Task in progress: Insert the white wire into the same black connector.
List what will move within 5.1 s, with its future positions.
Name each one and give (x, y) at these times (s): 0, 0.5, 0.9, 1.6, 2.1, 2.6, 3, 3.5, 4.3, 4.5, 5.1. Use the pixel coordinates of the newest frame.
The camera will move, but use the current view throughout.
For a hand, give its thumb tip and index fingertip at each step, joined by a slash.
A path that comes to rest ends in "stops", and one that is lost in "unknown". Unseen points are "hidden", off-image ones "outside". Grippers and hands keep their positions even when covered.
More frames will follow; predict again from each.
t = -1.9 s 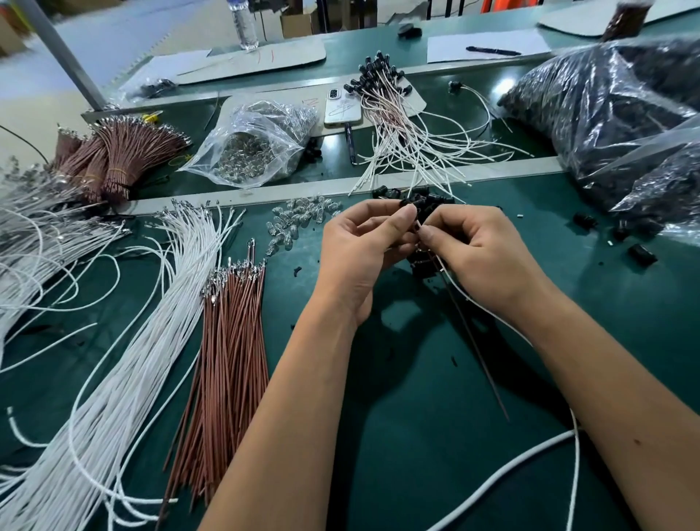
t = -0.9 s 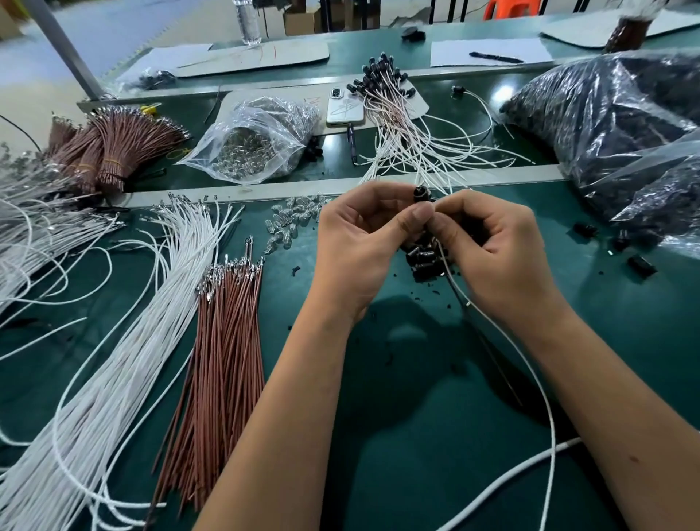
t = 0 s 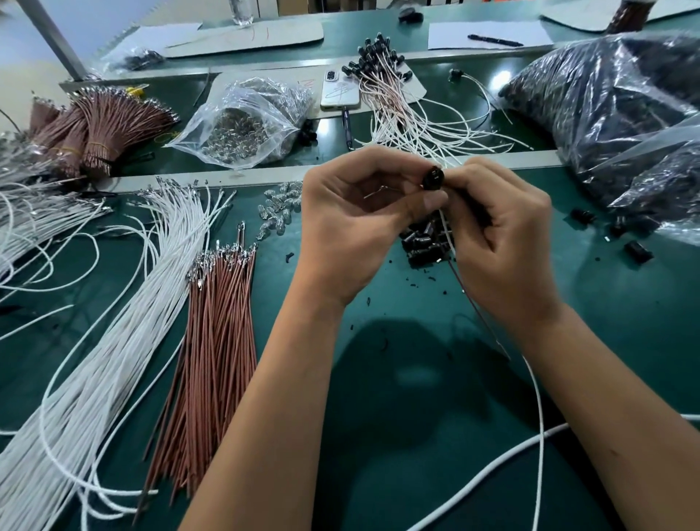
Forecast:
black connector: (433, 177) (437, 178) (434, 185) (432, 187) (432, 187) (391, 183) (392, 186) (417, 183) (420, 178) (418, 179) (415, 184)
white wire: (528, 367) (527, 369) (532, 376) (543, 377) (528, 339) (474, 299) (577, 451) (592, 460) hidden hidden (569, 280)
brown wire: (470, 299) (488, 321) (487, 322) (459, 291) (479, 300) (452, 280) (412, 221) (436, 244) hidden hidden hidden
left hand: (441, 208)/(433, 161) (446, 210)/(438, 155) (443, 214)/(436, 158) (442, 216)/(431, 182) (437, 215)/(427, 175) (408, 190)/(387, 196) (410, 197)/(390, 192) (420, 206)/(413, 188) (426, 206)/(418, 172) (425, 206)/(418, 173) (419, 209)/(413, 191)
right hand: (441, 189)/(424, 192) (444, 188)/(427, 194) (441, 195)/(430, 207) (436, 203)/(437, 215) (424, 209)/(423, 206) (412, 212)/(430, 209) (414, 219)/(418, 221) (420, 207)/(418, 207) (432, 193)/(428, 195) (431, 196)/(428, 196) (426, 202)/(420, 205)

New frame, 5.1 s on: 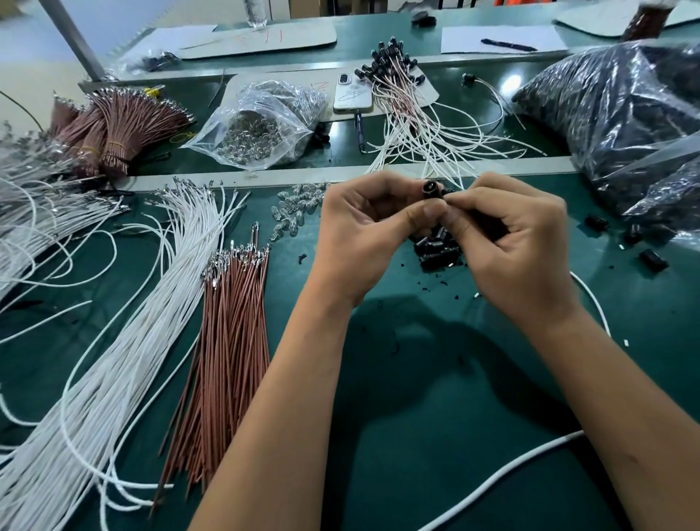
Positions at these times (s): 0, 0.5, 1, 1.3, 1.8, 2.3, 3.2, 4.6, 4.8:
black connector: (431, 189) (438, 192) (446, 191) (447, 194) (448, 199) (433, 200) (446, 205) (440, 214) (445, 201)
white wire: (585, 288) (594, 285) (604, 282) (604, 283) (603, 281) (603, 261) (597, 259) (582, 226) (587, 226)
left hand: (434, 214)/(429, 196) (440, 220)/(435, 183) (448, 218)/(443, 169) (450, 219)/(445, 169) (453, 221)/(447, 167) (451, 218)/(441, 187) (463, 219)/(453, 195) (428, 245)/(424, 217) (433, 229)/(431, 214)
right hand: (441, 207)/(435, 210) (447, 200)/(440, 196) (458, 191)/(444, 191) (462, 191)/(446, 188) (459, 198)/(440, 195) (451, 209)/(442, 208) (445, 214)/(446, 232) (432, 220)/(433, 221) (431, 210)/(436, 204)

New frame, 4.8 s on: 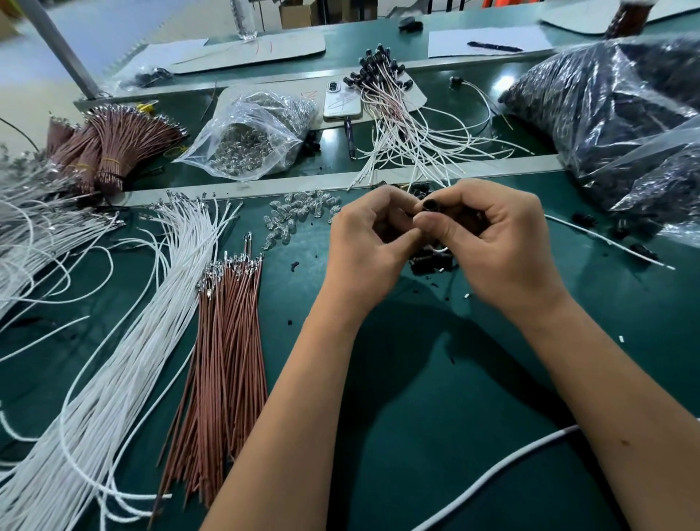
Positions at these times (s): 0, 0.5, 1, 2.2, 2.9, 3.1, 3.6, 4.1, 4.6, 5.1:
black connector: (430, 205) (438, 205) (438, 207) (437, 207) (359, 193) (360, 183) (414, 214) (407, 217) (412, 211) (414, 218)
white wire: (569, 224) (578, 226) (573, 226) (560, 220) (550, 241) (559, 245) (583, 239) (581, 271) stops
brown wire: hidden hidden hidden hidden (413, 232) (419, 235) (457, 259) (443, 248) (438, 248) (441, 256)
small clear bulb: hidden hidden hidden hidden hidden hidden (438, 186) (422, 209) (423, 207) (424, 212)
left hand: (421, 232)/(417, 218) (430, 223)/(421, 237) (429, 229)/(411, 247) (420, 235)/(415, 244) (373, 214)/(375, 201) (370, 196)/(379, 200) (421, 229)/(418, 214) (409, 233)/(415, 211) (418, 228)/(418, 204) (411, 231)/(416, 206)
right hand: (416, 214)/(422, 208) (426, 204)/(434, 207) (428, 204)/(435, 212) (415, 212)/(430, 214) (454, 215)/(421, 215) (443, 186)/(435, 181) (441, 181)/(440, 187) (431, 200)/(432, 199) (432, 203)/(432, 198) (433, 214)/(434, 210)

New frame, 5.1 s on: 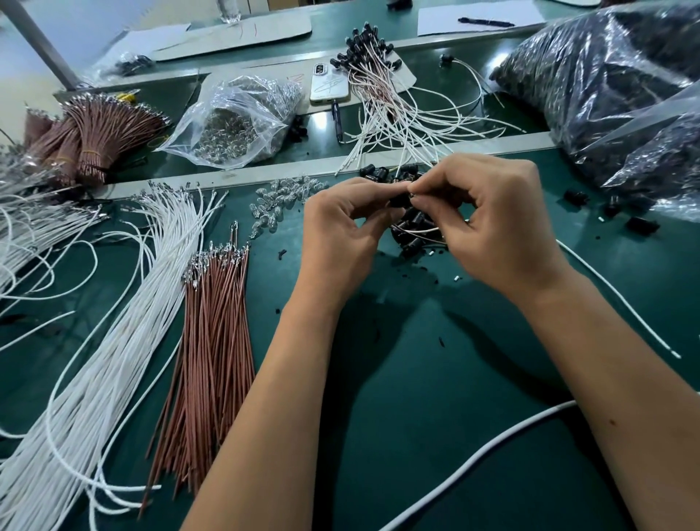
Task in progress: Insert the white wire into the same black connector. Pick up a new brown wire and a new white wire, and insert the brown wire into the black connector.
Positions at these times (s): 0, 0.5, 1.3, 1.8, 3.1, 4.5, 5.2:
black connector: (400, 200) (401, 202) (406, 205) (412, 202) (386, 32) hidden hidden
white wire: (571, 252) (565, 239) (570, 250) (572, 247) (456, 167) (373, 91) hidden
brown wire: (429, 239) (435, 247) (440, 248) (448, 252) (425, 97) hidden hidden
left hand: (398, 214)/(402, 187) (402, 215)/(404, 186) (404, 217)/(397, 204) (409, 215)/(401, 197) (447, 127)/(459, 128) (391, 207)/(382, 194) (196, 183)/(189, 194)
right hand: (419, 195)/(420, 191) (419, 199)/(418, 195) (413, 209)/(413, 203) (419, 195)/(423, 203) (397, 31)/(395, 42) (368, 146)/(368, 149) (222, 268)/(236, 263)

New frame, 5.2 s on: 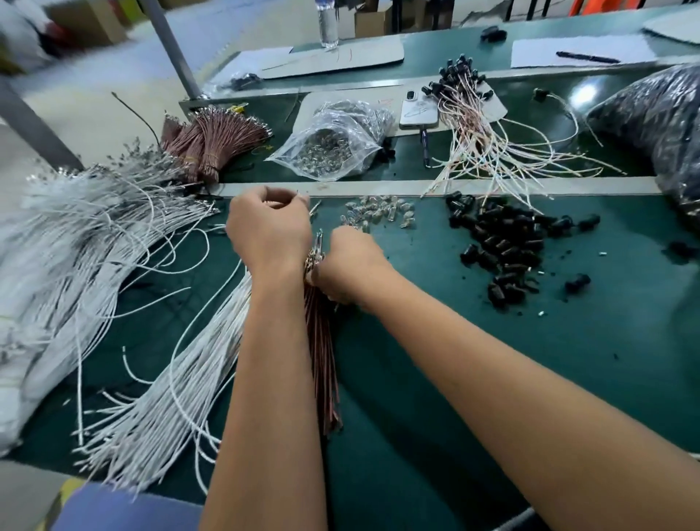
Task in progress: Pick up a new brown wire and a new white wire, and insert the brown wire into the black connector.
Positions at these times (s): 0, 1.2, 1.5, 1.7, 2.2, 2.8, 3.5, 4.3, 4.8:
black connector: hidden hidden hidden hidden (471, 225) (474, 222) (487, 219) (479, 222) hidden
brown wire: hidden (504, 127) (530, 149) (548, 164) (595, 203) (603, 202) (599, 209) (448, 193) (463, 298)
left hand: (308, 193)/(302, 202) (478, 196)/(463, 191) (500, 202)/(485, 199) (500, 216)/(486, 206) (474, 238)/(460, 215) (479, 237)/(463, 223) (490, 236)/(476, 222) (481, 216)/(470, 216) (450, 203)/(437, 202)
right hand: (314, 269)/(330, 267) (518, 112)/(506, 136) (480, 236)/(482, 245) (526, 196)/(513, 220) (534, 205)/(533, 208) (539, 207)/(548, 202) (517, 217)/(529, 213) (481, 227)/(479, 248) (453, 261)/(456, 280)

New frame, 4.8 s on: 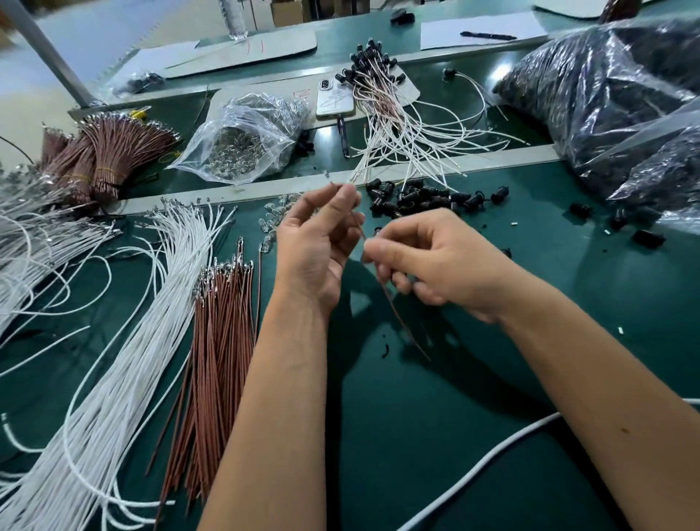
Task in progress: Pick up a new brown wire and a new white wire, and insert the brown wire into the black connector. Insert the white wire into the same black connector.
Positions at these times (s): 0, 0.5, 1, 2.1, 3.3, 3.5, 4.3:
brown wire: (385, 290) (347, 306) (272, 324) (166, 306) (383, 305) (411, 316) (368, 335)
white wire: hidden hidden hidden (102, 166) (411, 141) (429, 149) (426, 171)
left hand: (357, 195)/(346, 194) (315, 183)/(306, 188) (171, 218)/(158, 220) (157, 200)/(140, 199) (416, 200)/(407, 192) (413, 187)/(411, 184) (418, 221)/(425, 218)
right hand: (368, 254)/(376, 272) (354, 223)/(361, 250) (204, 227)/(204, 232) (113, 313)/(123, 323) (417, 65)/(393, 103) (432, 147)/(426, 182) (424, 207)/(415, 207)

